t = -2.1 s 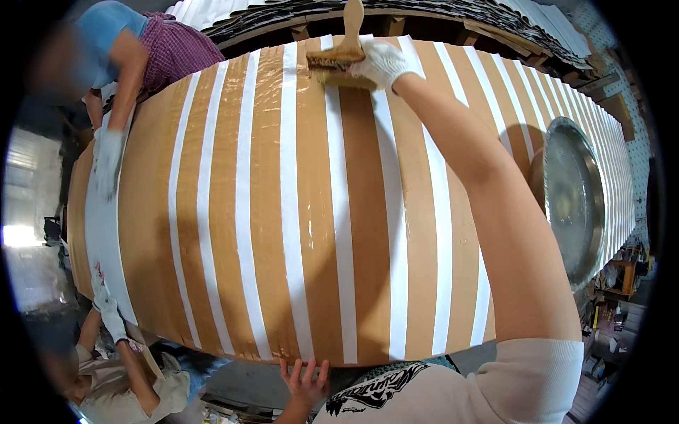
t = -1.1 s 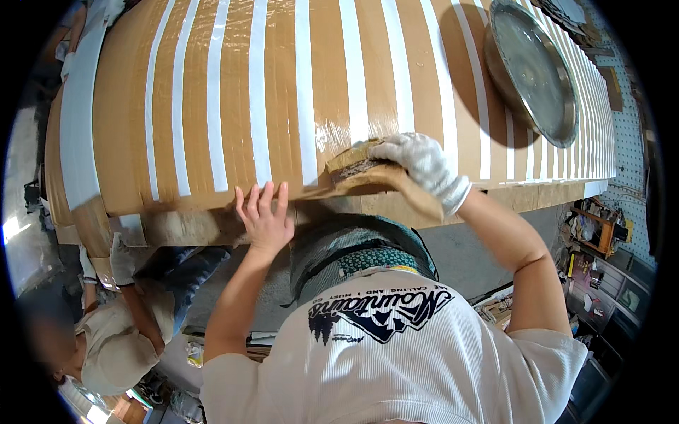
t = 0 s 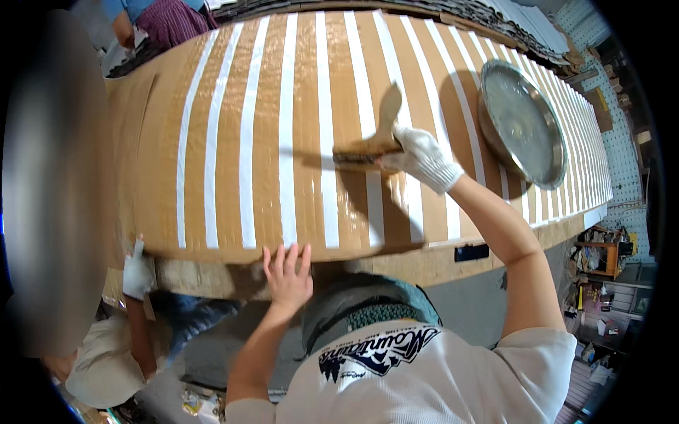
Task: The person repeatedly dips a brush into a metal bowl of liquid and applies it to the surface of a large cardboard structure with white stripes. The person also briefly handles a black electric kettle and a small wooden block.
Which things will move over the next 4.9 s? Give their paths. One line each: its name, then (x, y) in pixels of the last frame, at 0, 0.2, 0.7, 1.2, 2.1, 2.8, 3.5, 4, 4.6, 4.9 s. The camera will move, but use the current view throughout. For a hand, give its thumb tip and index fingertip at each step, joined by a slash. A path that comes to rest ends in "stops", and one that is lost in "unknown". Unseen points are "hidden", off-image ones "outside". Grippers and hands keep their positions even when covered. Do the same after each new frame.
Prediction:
wide wooden-handled brush: (369, 152) (360, 71) (346, 7) (308, 15) outside (341, 10) (266, 28) (336, 8) (401, 50) (254, 64)
left hand: (303, 273)/(309, 248) (307, 273)/(309, 252) (299, 282)/(310, 269) (309, 289)/(316, 274) (305, 284)/(314, 268) (305, 288)/(312, 272) (318, 292)/(313, 275) (313, 290)/(312, 273) (311, 271)/(311, 263) (306, 268)/(309, 255)
right hand: (383, 160)/(394, 142) (371, 78)/(382, 66) (352, 13)/(360, 4) (316, 20)/(323, 10) outside (352, 12)/(353, 3) (265, 20)/(275, 22) (331, 6)/(342, 10) (402, 44)/(413, 48) (250, 72)/(260, 60)

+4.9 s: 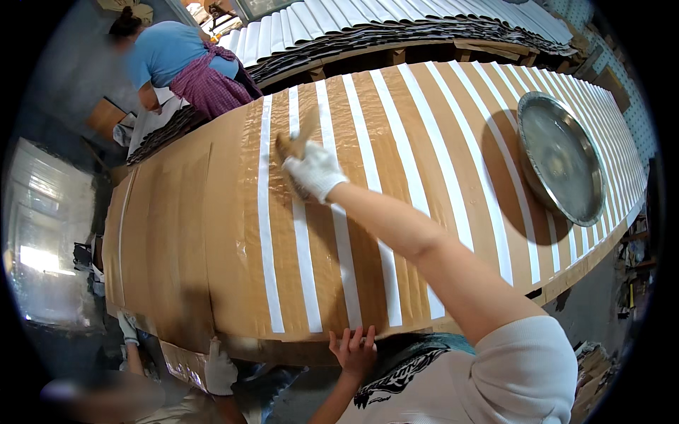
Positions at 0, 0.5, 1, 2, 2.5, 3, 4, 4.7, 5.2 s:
wide wooden-handled brush: (292, 151) (457, 135) (346, 191) (396, 231) (480, 254) (420, 304) (404, 317) (554, 347) (594, 330)
left hand: (369, 339)/(372, 329) (373, 334)/(376, 323) (365, 334)/(370, 320) (360, 349)/(349, 331) (343, 344)/(329, 326) (368, 341)/(367, 323) (358, 341)/(344, 323) (497, 336)/(498, 324) (537, 258)/(532, 249)
right hand: (290, 160)/(296, 144) (448, 130)/(463, 131) (342, 199)/(356, 187) (383, 242)/(390, 224) (479, 255)/(487, 242) (436, 307)/(423, 293) (421, 314)/(409, 307) (567, 343)/(562, 338) (602, 331)/(597, 322)

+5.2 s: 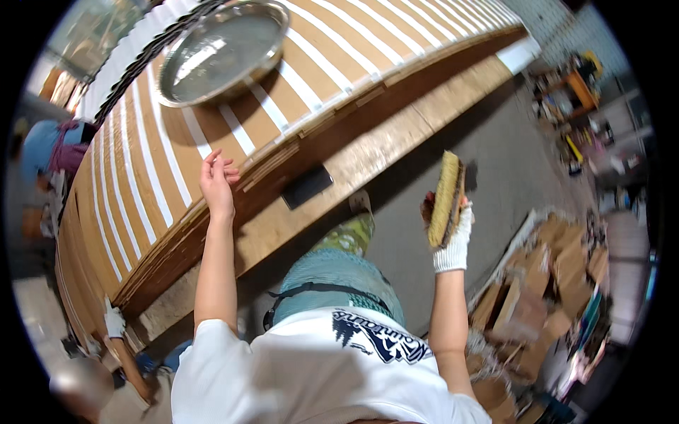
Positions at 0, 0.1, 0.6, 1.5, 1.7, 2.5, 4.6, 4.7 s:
wide wooden-handled brush: (448, 199) (449, 160) (321, 24) (312, 1) outside outside (221, 49) (201, 73)
large metal bowl: (223, 53) (223, 53) (223, 74) (263, 22) outside outside stops
left hand: (215, 157)/(216, 151) (189, 141)/(192, 141) (140, 125)/(157, 122) (147, 88)/(175, 85) (192, 47)/(219, 47) outside (306, 312)/(318, 309) (294, 314)/(299, 312)
right hand: (468, 195)/(448, 186) (469, 151)/(447, 142) (336, 6)/(321, 15) outside outside outside (214, 33)/(213, 38) (198, 54)/(198, 58)

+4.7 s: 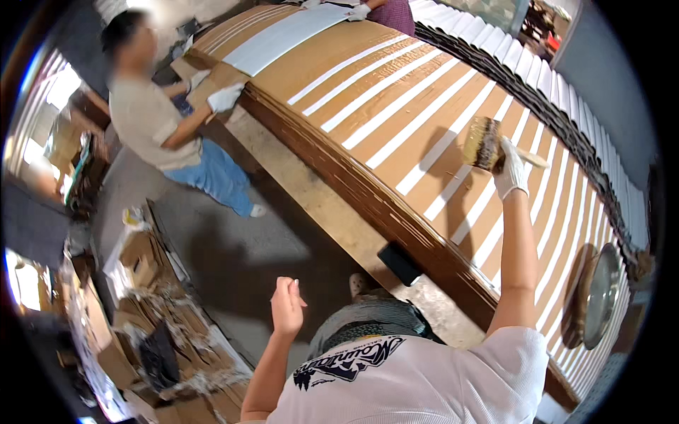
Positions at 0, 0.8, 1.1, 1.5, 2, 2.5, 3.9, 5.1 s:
wide wooden-handled brush: (488, 146) (419, 91) (433, 79) (458, 58) (409, 90) (381, 103) (405, 133) (440, 108)
left hand: (294, 280)/(296, 284) (332, 160)/(344, 148) (322, 169)/(336, 160) (318, 178)/(329, 171) (320, 172)/(335, 166) (327, 168)/(343, 150) (335, 173)/(356, 162) (332, 178)/(345, 174)
right hand: (504, 138)/(500, 138) (423, 93)/(432, 95) (436, 87)/(446, 85) (461, 64)/(468, 62) (415, 93)/(417, 85) (383, 117)/(381, 102) (405, 145)/(419, 143) (446, 108)/(446, 103)

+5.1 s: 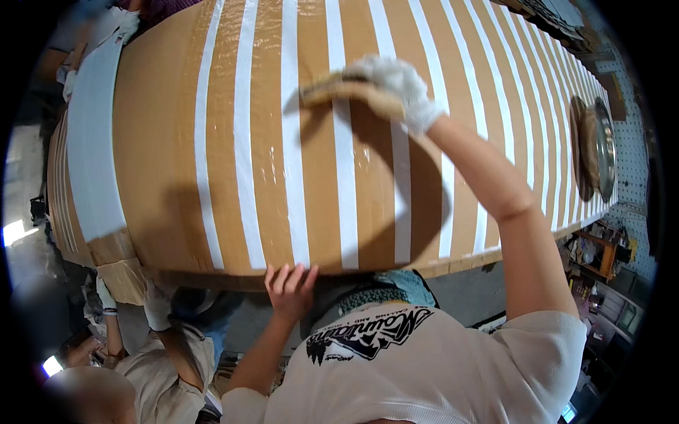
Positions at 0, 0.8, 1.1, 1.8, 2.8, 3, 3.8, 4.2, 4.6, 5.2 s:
wide wooden-handled brush: (345, 90) (388, 261) (382, 239) (361, 36) outside outside outside outside outside (413, 16)
left hand: (307, 282)/(315, 270) (302, 277)/(315, 258) (302, 276)/(316, 257) (309, 282)/(315, 266) (315, 287)/(318, 276) (318, 287)/(320, 276) (327, 282)/(328, 273) (318, 284)/(317, 276) (320, 287)/(322, 279) (321, 272)/(323, 270)
right hand: (353, 84)/(345, 73) (403, 255)/(397, 241) (398, 243)/(395, 224) (374, 42)/(390, 24) outside outside outside outside outside (403, 6)/(419, 5)

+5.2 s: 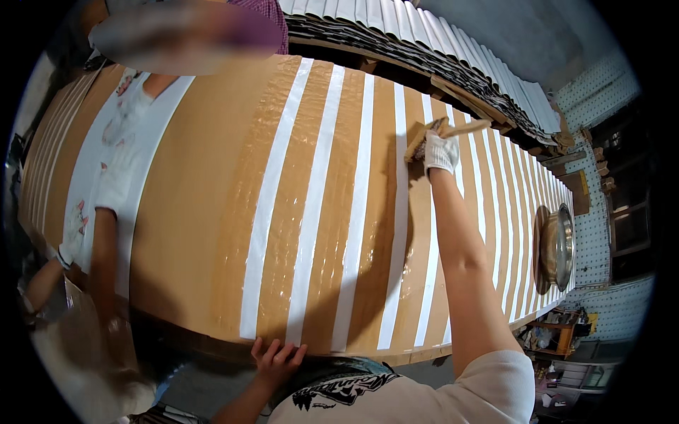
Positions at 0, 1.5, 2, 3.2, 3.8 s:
wide wooden-handled brush: (426, 138) (375, 230) (371, 280) (412, 294) (479, 280)
left hand: (299, 351)/(304, 349) (286, 358)/(298, 344) (260, 353)/(265, 335) (319, 351)/(328, 334) (399, 354)/(415, 337)
right hand: (422, 128)/(433, 128) (370, 232)/(390, 215) (362, 287)/(383, 271) (402, 304)/(413, 288) (471, 290)/(475, 287)

